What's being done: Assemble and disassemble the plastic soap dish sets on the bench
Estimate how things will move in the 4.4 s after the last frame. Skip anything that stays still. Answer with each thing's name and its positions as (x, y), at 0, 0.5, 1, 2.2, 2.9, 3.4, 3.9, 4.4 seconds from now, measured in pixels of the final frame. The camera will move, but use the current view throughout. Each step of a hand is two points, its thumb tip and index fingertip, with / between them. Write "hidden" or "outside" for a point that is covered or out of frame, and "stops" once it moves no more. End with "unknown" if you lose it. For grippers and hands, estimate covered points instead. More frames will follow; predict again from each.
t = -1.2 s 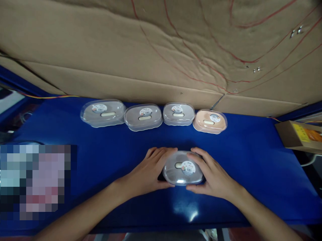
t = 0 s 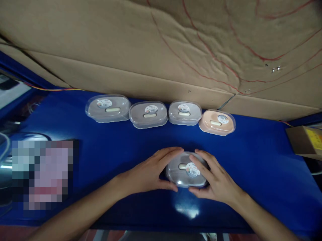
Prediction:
clear soap dish lid with sticker: (186, 169) (186, 169) (187, 168) (187, 167) (188, 168) (187, 167) (188, 167) (249, 150)
gray soap dish with cream base: (186, 171) (186, 171) (187, 170) (187, 169) (188, 170) (187, 169) (188, 169) (248, 152)
left hand: (177, 194)/(184, 150) (175, 192)/(184, 150) (174, 185)/(186, 152) (174, 186)/(185, 151) (175, 187)/(186, 153) (174, 188)/(186, 152) (174, 190)/(185, 151) (116, 123)/(108, 96)
right hand: (190, 185)/(191, 157) (190, 189)/(191, 157) (189, 190)/(194, 155) (189, 191)/(193, 154) (196, 186)/(196, 151) (195, 187)/(195, 152) (197, 184)/(197, 154) (253, 162)/(259, 145)

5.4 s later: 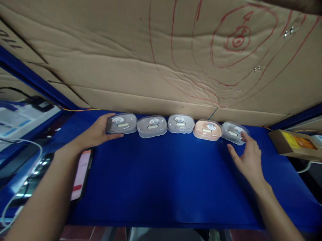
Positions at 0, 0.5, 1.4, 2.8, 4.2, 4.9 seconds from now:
clear soap dish lid with sticker: (121, 122) (115, 136) (183, 173) (186, 142) stops
gray slotted soap dish tray: (122, 125) (116, 139) (184, 178) (182, 180) (186, 167) (183, 181)
cream soap dish base: hidden hidden hidden hidden (186, 214) (183, 181)
left hand: (125, 131)/(115, 114) (120, 144)/(104, 125) (175, 202)/(175, 162) (177, 206)/(176, 163) outside/(184, 191) (176, 204)/(175, 160)
right hand: (229, 145)/(242, 132) (176, 186)/(171, 172) (191, 197)/(187, 160) (185, 205)/(180, 177) (192, 181)/(187, 160) (192, 195)/(186, 175)

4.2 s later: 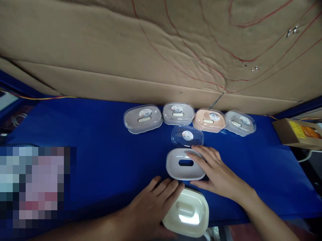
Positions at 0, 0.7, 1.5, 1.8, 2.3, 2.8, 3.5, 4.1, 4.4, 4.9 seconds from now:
clear soap dish lid with sticker: (187, 137) (187, 137) (187, 137) (187, 137) (187, 137) (187, 137) (187, 137) (184, 139) (187, 140) (190, 152)
gray slotted soap dish tray: (186, 164) (182, 181) (181, 180) (181, 179) (181, 179) (181, 176) (178, 165) (178, 172) (176, 170) (176, 163)
cream soap dish base: (186, 212) (182, 181) (180, 177) (180, 177) (180, 177) (180, 174) (177, 163) (177, 171) (176, 169) (175, 161)
left hand: outside/(183, 188) (174, 204)/(173, 158) (171, 193)/(177, 162) (171, 193)/(177, 161) (171, 193)/(178, 163) (171, 189)/(179, 164) (169, 178)/(174, 156) (166, 186)/(172, 156) (165, 184)/(171, 153) (166, 179)/(166, 144)
right hand: (192, 179)/(186, 156) (192, 195)/(185, 175) (188, 194)/(182, 173) (188, 194)/(182, 172) (188, 195)/(181, 171) (188, 189)/(178, 166) (189, 184)/(182, 156) (191, 153)/(195, 132) (192, 153)/(195, 133) (195, 169)/(199, 144)

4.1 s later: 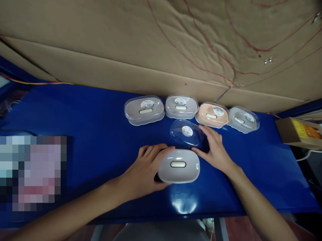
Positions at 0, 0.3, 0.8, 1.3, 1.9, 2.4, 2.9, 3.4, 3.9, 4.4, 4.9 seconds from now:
clear soap dish lid with sticker: (187, 133) (189, 134) (193, 147) (179, 158) (179, 160) (179, 161) (180, 162) (126, 152) (105, 126) (99, 131) (99, 131)
gray slotted soap dish tray: (179, 165) (177, 164) (177, 156) (178, 159) (179, 162) (179, 163) (181, 165) (127, 156) (106, 130) (103, 135) (103, 135)
cream soap dish base: (178, 164) (177, 162) (176, 155) hidden hidden hidden hidden hidden hidden hidden hidden
clear soap dish lid with sticker: (144, 108) (144, 108) (144, 108) (144, 108) (144, 108) (144, 108) (144, 108) (144, 108) (144, 108) (144, 108) (164, 132)
gray slotted soap dish tray: (144, 112) (144, 112) (144, 112) (144, 112) (144, 112) (144, 112) (144, 112) (144, 112) (144, 112) (144, 112) (164, 136)
left hand: (167, 178)/(174, 149) (165, 177)/(173, 147) (166, 172)/(168, 138) (168, 175)/(172, 140) (173, 179)/(175, 141) (170, 180)/(176, 145) (172, 178)/(181, 148) (124, 165)/(122, 138) (105, 140)/(99, 114) (141, 127)/(136, 92) (155, 147)/(165, 117)
right hand: (193, 148)/(198, 126) (193, 148)/(198, 128) (197, 163)/(202, 139) (188, 173)/(187, 151) (189, 176)/(184, 153) (188, 179)/(184, 149) (187, 181)/(186, 146) (188, 182)/(189, 145) (188, 174)/(185, 146) unknown

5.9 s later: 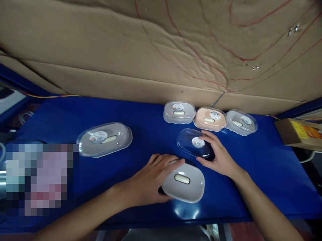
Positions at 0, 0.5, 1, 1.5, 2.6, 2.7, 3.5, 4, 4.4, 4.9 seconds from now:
clear soap dish lid with sticker: (195, 143) (189, 134) stops
gray slotted soap dish tray: (183, 181) (183, 177) (182, 174) (194, 160) (185, 159) (185, 160) (188, 161) (191, 169) (189, 168) (181, 172)
cream soap dish base: (182, 179) (183, 175) (182, 172) (179, 181) (183, 206) (183, 206) (183, 203) (167, 170) (166, 172) (181, 170)
left hand: (170, 196)/(186, 160) (176, 198)/(182, 158) (177, 196)/(178, 154) (166, 193)/(179, 154) (169, 238)/(189, 196) outside/(191, 199) (172, 226)/(186, 193) (172, 189)/(174, 159) (174, 191)/(175, 151) (176, 197)/(182, 157)
right hand: (198, 158)/(199, 138) (195, 205)/(185, 160) (186, 197)/(180, 167) (196, 175)/(192, 154) (188, 184)/(184, 156) (188, 186)/(184, 156) (192, 177)/(189, 153) (199, 185)/(194, 163) (196, 183)/(190, 164) (186, 188)/(181, 167)

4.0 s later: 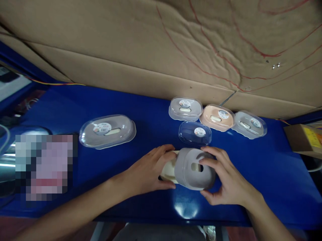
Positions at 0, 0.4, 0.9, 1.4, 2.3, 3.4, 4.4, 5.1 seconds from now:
clear soap dish lid with sticker: (195, 134) (195, 134) (195, 134) (194, 133) (187, 165) (184, 168) (147, 114) (150, 107)
gray slotted soap dish tray: (195, 169) (192, 168) (184, 171) (184, 173) (182, 166) (184, 170) (147, 117) (151, 111)
cream soap dish base: (170, 168) (169, 169) (184, 169) (184, 171) (183, 163) hidden hidden hidden
left hand: (173, 187)/(178, 157) (176, 189)/(180, 149) (177, 196)/(186, 156) (172, 187)/(184, 158) (174, 186)/(179, 144) (176, 185)/(183, 152) (142, 124)/(138, 102) (180, 123)/(186, 114)
right hand: (202, 186)/(199, 163) (199, 183)/(194, 164) (188, 188)/(184, 165) (200, 159)/(201, 137) (190, 184)/(191, 154) (187, 196)/(188, 156) (191, 171)/(186, 154) (200, 158)/(199, 140)

